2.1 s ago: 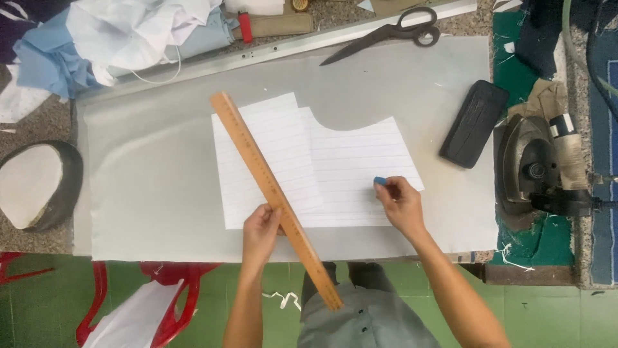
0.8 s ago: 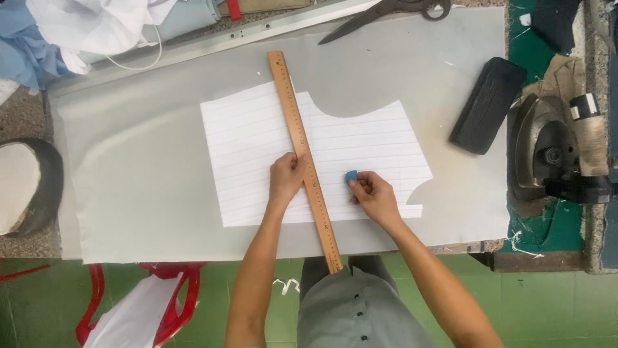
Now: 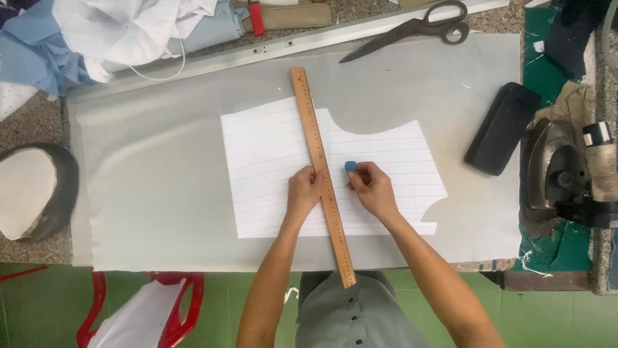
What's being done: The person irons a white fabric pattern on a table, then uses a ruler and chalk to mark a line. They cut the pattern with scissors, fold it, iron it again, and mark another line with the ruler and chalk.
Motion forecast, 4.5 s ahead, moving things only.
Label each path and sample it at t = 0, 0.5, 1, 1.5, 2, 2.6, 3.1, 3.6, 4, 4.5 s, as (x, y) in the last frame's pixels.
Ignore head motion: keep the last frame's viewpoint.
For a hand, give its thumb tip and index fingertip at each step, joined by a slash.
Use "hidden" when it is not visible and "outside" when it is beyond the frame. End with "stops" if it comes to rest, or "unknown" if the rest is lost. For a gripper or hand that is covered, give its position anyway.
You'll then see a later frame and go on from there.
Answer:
blue tailor's chalk: (351, 166) (346, 154) (324, 107) (315, 91) (315, 97) (321, 106) (315, 94) (341, 198) (338, 181) (344, 219)
right hand: (351, 176)/(352, 171) (346, 166)/(348, 158) (326, 119)/(328, 98) (316, 101)/(318, 79) (315, 107)/(317, 89) (324, 118)/(325, 96) (317, 104)/(317, 84) (346, 211)/(341, 192) (342, 194)/(339, 175) (347, 232)/(341, 216)

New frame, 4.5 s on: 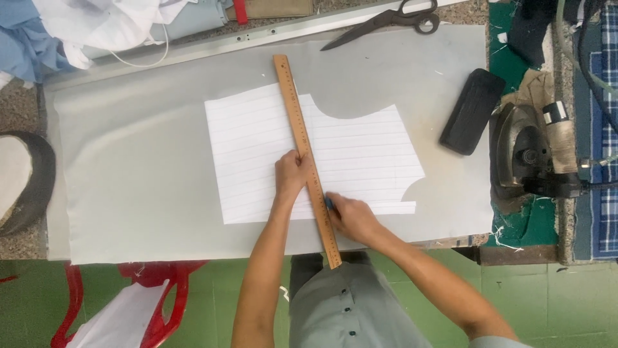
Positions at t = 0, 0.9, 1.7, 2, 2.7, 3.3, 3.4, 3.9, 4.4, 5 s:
wooden ruler: (307, 161) (308, 133) (261, 154) (184, 174) stops
blue tailor's chalk: (328, 202) (374, 100) (379, 88) stops
large black scissors: (388, 18) (388, 18) (381, 33) (372, 103) (362, 249) (336, 245) (337, 243) (340, 247) (335, 239) (335, 238)
left hand: (306, 160)/(304, 167) (303, 124)/(307, 131) (250, 153)/(256, 157) (175, 169)/(179, 167) (302, 224)/(288, 201) (310, 202)/(306, 187) (310, 201)/(307, 188) (312, 203)/(316, 198) stops
right hand: (331, 213)/(326, 198) (382, 107)/(379, 95) (414, 38)/(408, 29) (368, 147)/(373, 131) (367, 290)/(363, 275) (346, 278)/(336, 278) (346, 277)/(336, 270) (341, 281)/(337, 282) (331, 271)/(332, 270) (330, 268)/(333, 273)

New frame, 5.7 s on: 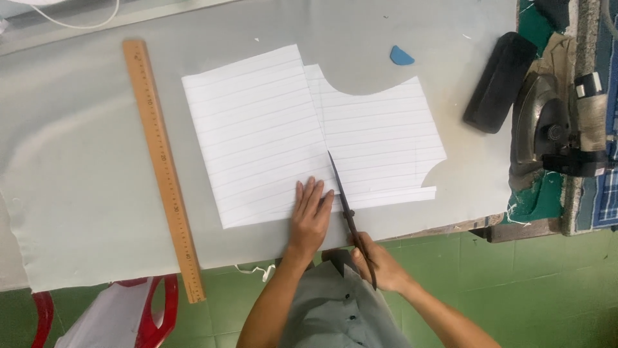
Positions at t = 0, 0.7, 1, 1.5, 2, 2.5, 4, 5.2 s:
large black scissors: (349, 214) (348, 207) (344, 195) (344, 192) (338, 174) (340, 172) (327, 137) (322, 117)
right hand: (352, 251)/(345, 248) (352, 245)/(344, 238) (346, 232)/(341, 227) (339, 225)/(343, 235) (338, 203)/(338, 212) (340, 200)/(339, 211) (324, 161)/(328, 180) (322, 139)/(324, 164)

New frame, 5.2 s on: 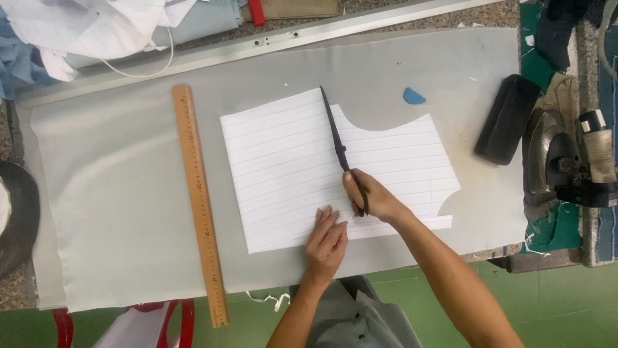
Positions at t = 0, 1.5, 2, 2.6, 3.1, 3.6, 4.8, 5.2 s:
large black scissors: (341, 150) (384, 271) (396, 269) (373, 278) (371, 278) (421, 236) (373, 61) (364, 68)
left hand: (345, 227)/(347, 223) (362, 252)/(341, 215) (353, 242)/(329, 210) (350, 240)/(329, 210) (348, 239)/(330, 210) (349, 240)/(327, 213) (323, 200)/(287, 184) (323, 199)/(286, 184)
right hand: (342, 170)/(342, 193) (395, 315)/(380, 300) (402, 314)/(384, 295) (380, 322)/(367, 310) (377, 320)/(368, 319) (439, 284)/(419, 264) (404, 53)/(418, 57) (389, 62)/(400, 70)

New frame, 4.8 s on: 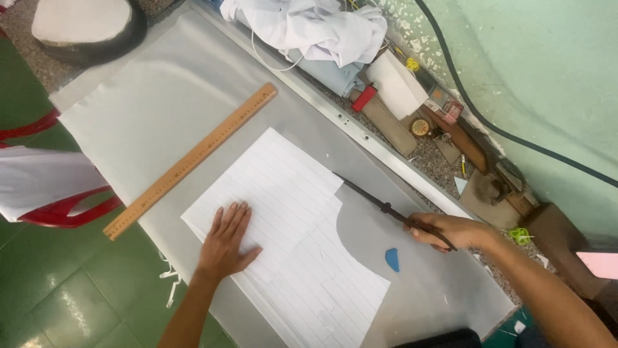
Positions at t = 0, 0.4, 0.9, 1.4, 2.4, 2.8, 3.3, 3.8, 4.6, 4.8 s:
large black scissors: (387, 208) (381, 205) (378, 204) (361, 194) (344, 184) (334, 177) (326, 171) (323, 171) (364, 168) (370, 172)
left hand: (261, 248)/(252, 210) (262, 247)/(252, 210) (261, 247)/(252, 210) (261, 248)/(252, 210) (261, 248)/(252, 210) (262, 248)/(251, 210) (262, 247)/(252, 209) (262, 247)/(251, 210) (257, 238)/(244, 206) (200, 176)/(190, 153)
right hand: (408, 227)/(418, 240) (395, 221)/(403, 234) (394, 224)/(407, 236) (376, 211)/(390, 226) (355, 207)/(377, 219) (343, 194)/(363, 207) (334, 187)/(355, 199) (331, 189)/(352, 203) (376, 207)/(370, 183) (372, 232)/(391, 212)

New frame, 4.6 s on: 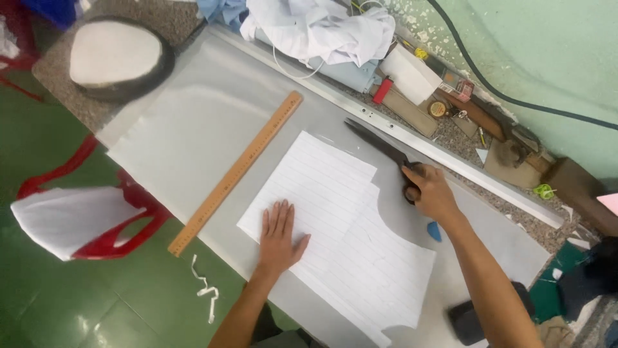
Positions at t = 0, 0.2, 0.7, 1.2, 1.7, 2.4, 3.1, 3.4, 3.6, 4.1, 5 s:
white striped fabric pattern piece: (338, 235) (338, 235) (338, 235) (339, 232) (327, 226) (325, 224) (228, 314) (235, 307) (250, 255) (278, 223) (287, 232)
thin white fabric offcut strip: (379, 268) (379, 268) (379, 268) (379, 268) (379, 268) (379, 268) (379, 268) (379, 268) (379, 268) (379, 268) outside
left hand: (309, 234)/(294, 206) (248, 186)/(236, 166) (296, 236)/(295, 234) (303, 255)/(307, 253) (207, 171)/(193, 140) (171, 147)/(165, 132) (163, 179)/(161, 175) (135, 155)/(134, 155) (191, 126)/(182, 124) (238, 103)/(232, 100) (318, 217)/(326, 192)
right hand: (411, 190)/(402, 168) (413, 212)/(428, 192) (373, 312)/(388, 305) (356, 325)/(357, 315) (339, 311)/(348, 301) (317, 271)/(333, 260) outside outside (391, 346)/(402, 341) (400, 284)/(408, 285) outside

